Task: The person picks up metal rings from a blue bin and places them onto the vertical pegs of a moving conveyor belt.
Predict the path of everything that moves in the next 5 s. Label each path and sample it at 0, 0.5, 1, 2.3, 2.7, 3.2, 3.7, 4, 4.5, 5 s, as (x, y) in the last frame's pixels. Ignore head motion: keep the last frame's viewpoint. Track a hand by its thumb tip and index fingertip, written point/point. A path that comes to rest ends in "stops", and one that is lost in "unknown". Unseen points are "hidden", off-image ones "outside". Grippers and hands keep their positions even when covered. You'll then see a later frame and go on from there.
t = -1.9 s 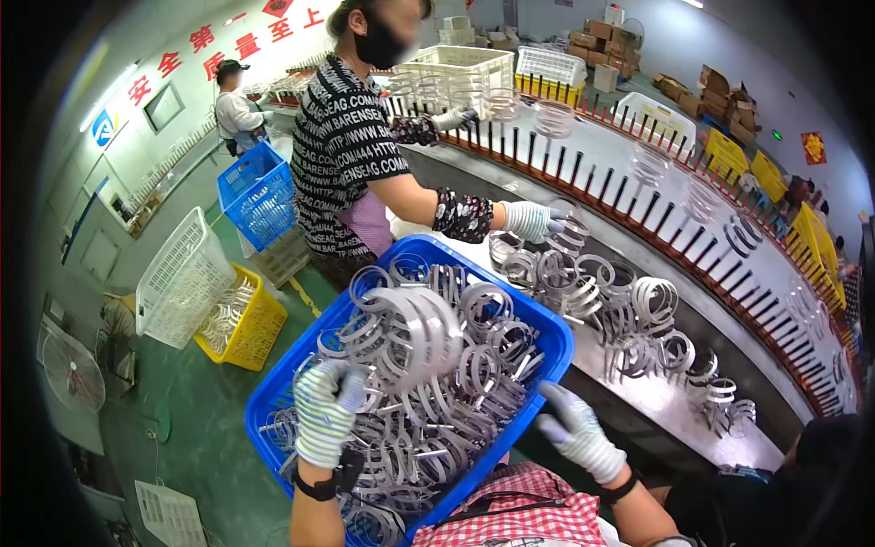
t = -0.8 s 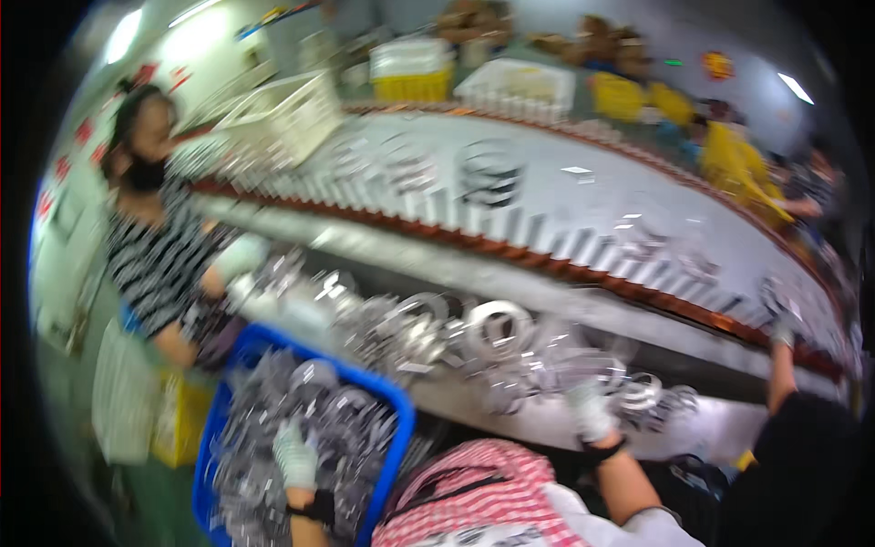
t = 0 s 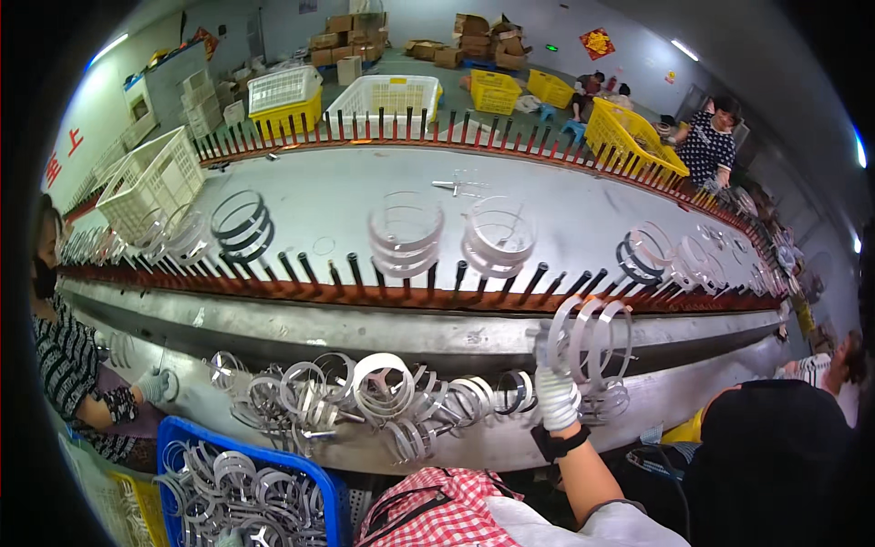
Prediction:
silver three-ring stack: (591, 339) (528, 242) (432, 253) (432, 253) (432, 253) (432, 253) (432, 253) (432, 253) hidden hidden
silver and black ring stack: hidden (199, 504) (218, 431) (651, 329) (620, 260) (545, 239) (396, 217) stops
silver three-ring stack: hidden hidden hidden hidden hidden (257, 499) (332, 490) (375, 465) (460, 441) (648, 338)
left hand: (248, 540)/(238, 531) (191, 532)/(182, 526) (285, 485)/(280, 478) (212, 487)/(203, 487) (188, 493)/(181, 489) (230, 501)/(232, 507) (311, 484)/(316, 487) (294, 423)/(292, 409) (238, 244)/(250, 247) (260, 387)/(280, 380)
right hand: (548, 340)/(551, 319) (507, 269)/(507, 268) (397, 448)/(372, 413) (596, 342)/(607, 330) (581, 286)/(587, 273) (519, 282)/(530, 283) (389, 496)/(373, 481) (429, 480)/(414, 463) (494, 461)/(482, 448) (601, 370)/(596, 352)

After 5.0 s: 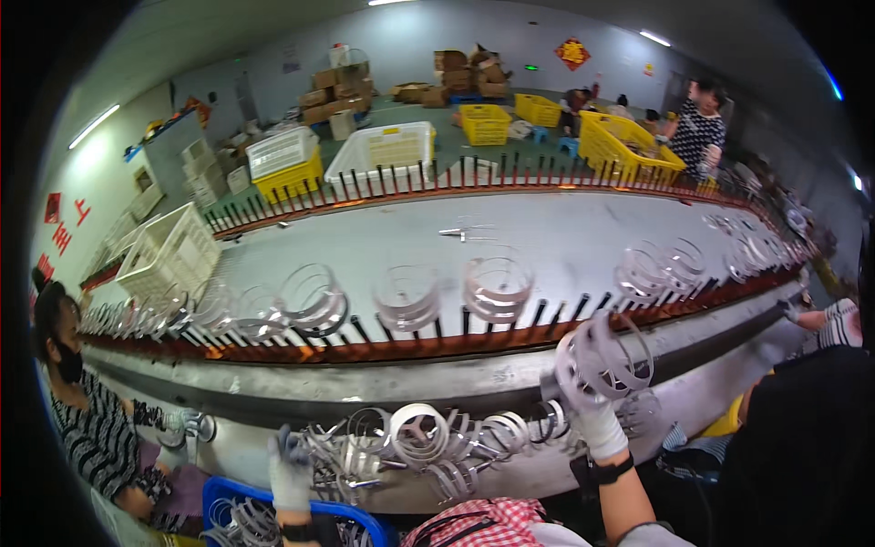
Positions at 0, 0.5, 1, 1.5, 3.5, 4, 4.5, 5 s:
silver three-ring stack: (604, 356) (572, 247) (459, 270) (459, 270) hidden hidden hidden hidden
silver three-ring stack: hidden hidden hidden hidden (418, 283) (366, 264) (307, 303) (307, 303)
silver three-ring stack: hidden hidden hidden hidden hidden (185, 526) (205, 536) (205, 525)
left hand: (268, 434)/(285, 428) (312, 503)/(320, 493) (255, 536)/(249, 533) (233, 520)/(228, 513) (252, 474)/(254, 457) (201, 543)/(202, 539) outside (218, 541)/(216, 539)
right hand: (572, 391)/(559, 375) (551, 298)/(554, 293) (448, 333)/(456, 310) (476, 394)/(482, 367) (396, 319)/(409, 307) (361, 303)/(373, 303) (291, 372)/(299, 361) (314, 517)/(303, 500)

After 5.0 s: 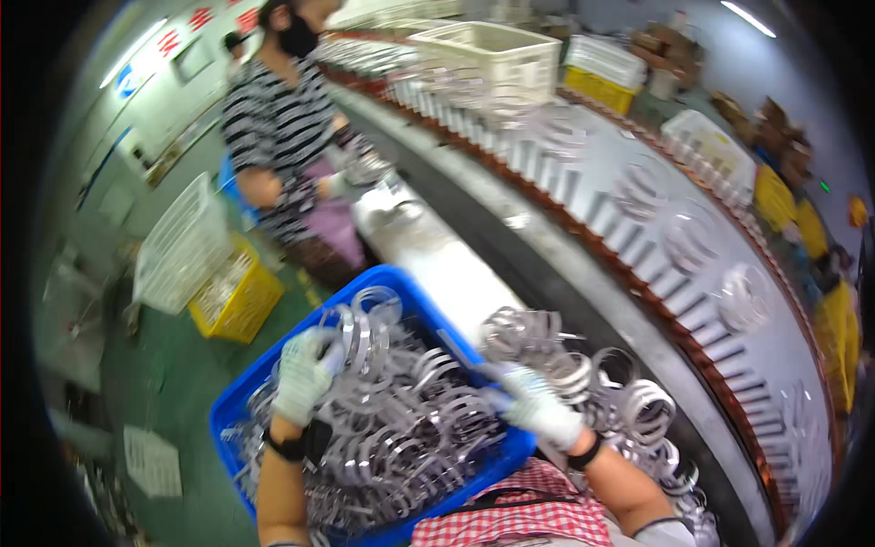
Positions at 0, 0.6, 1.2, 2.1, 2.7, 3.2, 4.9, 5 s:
silver three-ring stack: (358, 335) (751, 349) (757, 323) (839, 392) (839, 392) hidden hidden hidden
silver three-ring stack: hidden hidden (451, 485) (792, 505) (814, 457) (785, 371) hidden hidden
silver three-ring stack: hidden hidden hidden hidden hidden hidden (790, 526) (817, 467)
left hand: (338, 348)/(337, 343) (343, 388)/(341, 376) (363, 455)/(358, 451) (797, 403)/(811, 379) (761, 301)/(762, 291) (762, 321)/(784, 295) (757, 539)/(750, 539) (760, 545)/(756, 542)
right hand: (486, 397)/(485, 370) (704, 358)/(709, 347) (715, 325)/(718, 312) (725, 503)/(735, 490) (768, 442)/(783, 431) (730, 385)/(734, 374) (768, 500)/(772, 492) (785, 456)/(790, 443)

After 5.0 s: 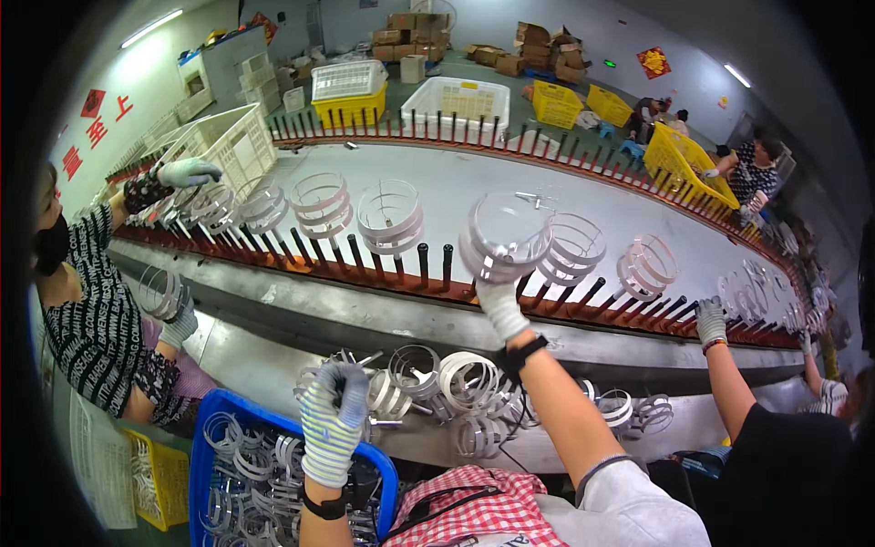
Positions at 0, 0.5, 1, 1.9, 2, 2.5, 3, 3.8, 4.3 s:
white three-ring stack: (468, 382) (468, 382) (501, 391) (662, 274) (700, 280) (700, 280) (700, 280) (700, 280) hidden
grey three-ring stack: (414, 372) (414, 372) (414, 372) (603, 389) (604, 388) (608, 390) (730, 377) (793, 316) (778, 306)
silver three-ring stack: (479, 436) (479, 436) (479, 436) (479, 436) (479, 436) (479, 436) (479, 436) (646, 435) (691, 420)
left hand: (362, 378)/(361, 379) (448, 431)/(438, 431) (532, 384)/(522, 382) (604, 407)/(594, 405) (601, 402)/(589, 401) (607, 381)/(598, 379) (732, 368)/(734, 358) (678, 431)/(671, 430) (735, 410)/(731, 411)
right hand: (479, 275)/(473, 260) (478, 295)/(480, 278) (610, 387)/(602, 378) (623, 305)/(625, 291) (638, 331)/(638, 312) (688, 384)/(679, 374) (705, 392)/(702, 377) (778, 317)/(778, 316) (764, 326)/(763, 324)

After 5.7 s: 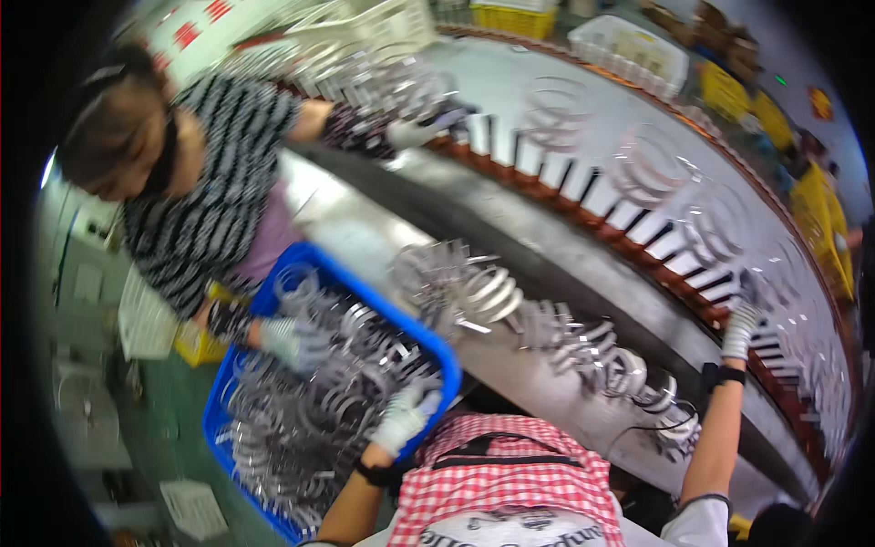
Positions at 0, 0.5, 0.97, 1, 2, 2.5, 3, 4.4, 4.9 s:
silver three-ring stack: (768, 280) (597, 121) (597, 121) (597, 121) hidden hidden hidden hidden hidden
pinkish silver ring stack: hidden hidden hidden hidden (281, 330) (439, 262) (748, 241) (739, 234) (739, 234)
silver three-ring stack: hidden hidden hidden hidden hidden hidden (345, 328) (737, 394) (829, 420)
left hand: (434, 397)/(435, 389) (372, 418)/(365, 409) (357, 422)/(349, 417) (353, 423)/(344, 416) (255, 406)/(252, 393) (340, 368)/(344, 357) (409, 349)/(415, 342) (694, 439)/(693, 428) (665, 455)/(662, 451)
right hand: (723, 296)/(729, 294) (672, 274)/(684, 263) (474, 329)/(479, 317) (462, 336)/(467, 327) (340, 378)/(343, 397) (446, 343)/(443, 329) (706, 262)/(712, 254) (706, 418)/(716, 396) (809, 419)/(801, 414)

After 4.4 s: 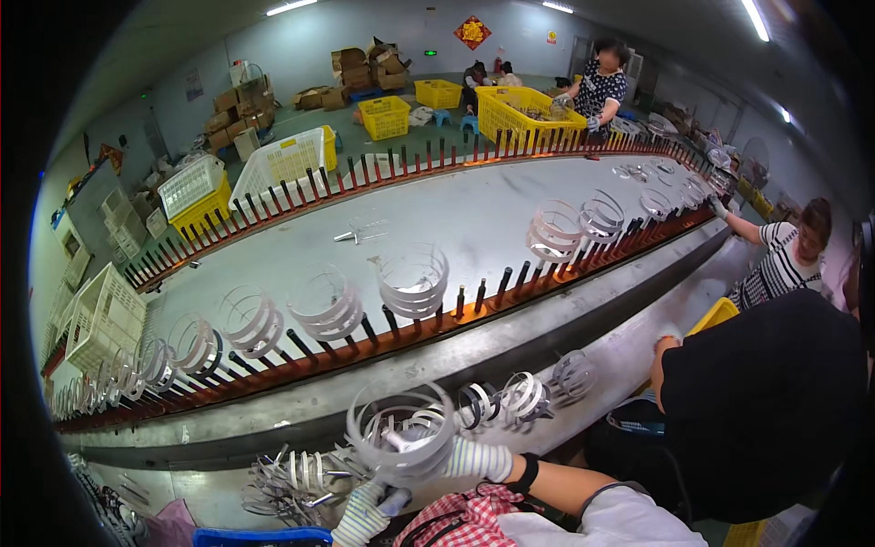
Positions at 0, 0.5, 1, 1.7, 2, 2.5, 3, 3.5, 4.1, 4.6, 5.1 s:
silver three-ring stack: (401, 431) (603, 285) (638, 277) (655, 226) (612, 194) (606, 205) stops
silver three-ring stack: hidden hidden hidden hidden (559, 357) (559, 357) (559, 357) (619, 322) (658, 284) (685, 191) (662, 195)
off-white three-ring stack: hidden (342, 466) (342, 466) (342, 466) (342, 466) (342, 466) (342, 466) (470, 414) (467, 408) (518, 404) (551, 393)
left hand: (406, 497)/(405, 484) (415, 516)/(417, 511) (471, 490)/(470, 485) (553, 453)/(552, 452) (578, 447)/(571, 444) (608, 462)/(597, 462) (637, 422)/(626, 422) (570, 396)/(572, 396) (592, 369)/(591, 368) (651, 326)/(639, 326) (679, 305)/(672, 306)
right hand: (418, 460)/(393, 444) (568, 320)/(556, 323) (599, 298)/(597, 288) (622, 233)/(622, 230) (597, 225)/(598, 228) (610, 249)/(605, 238) (623, 346)/(612, 338) (623, 335)/(619, 337) (664, 294)/(656, 295) (664, 206)/(662, 202) (658, 205)/(655, 205)

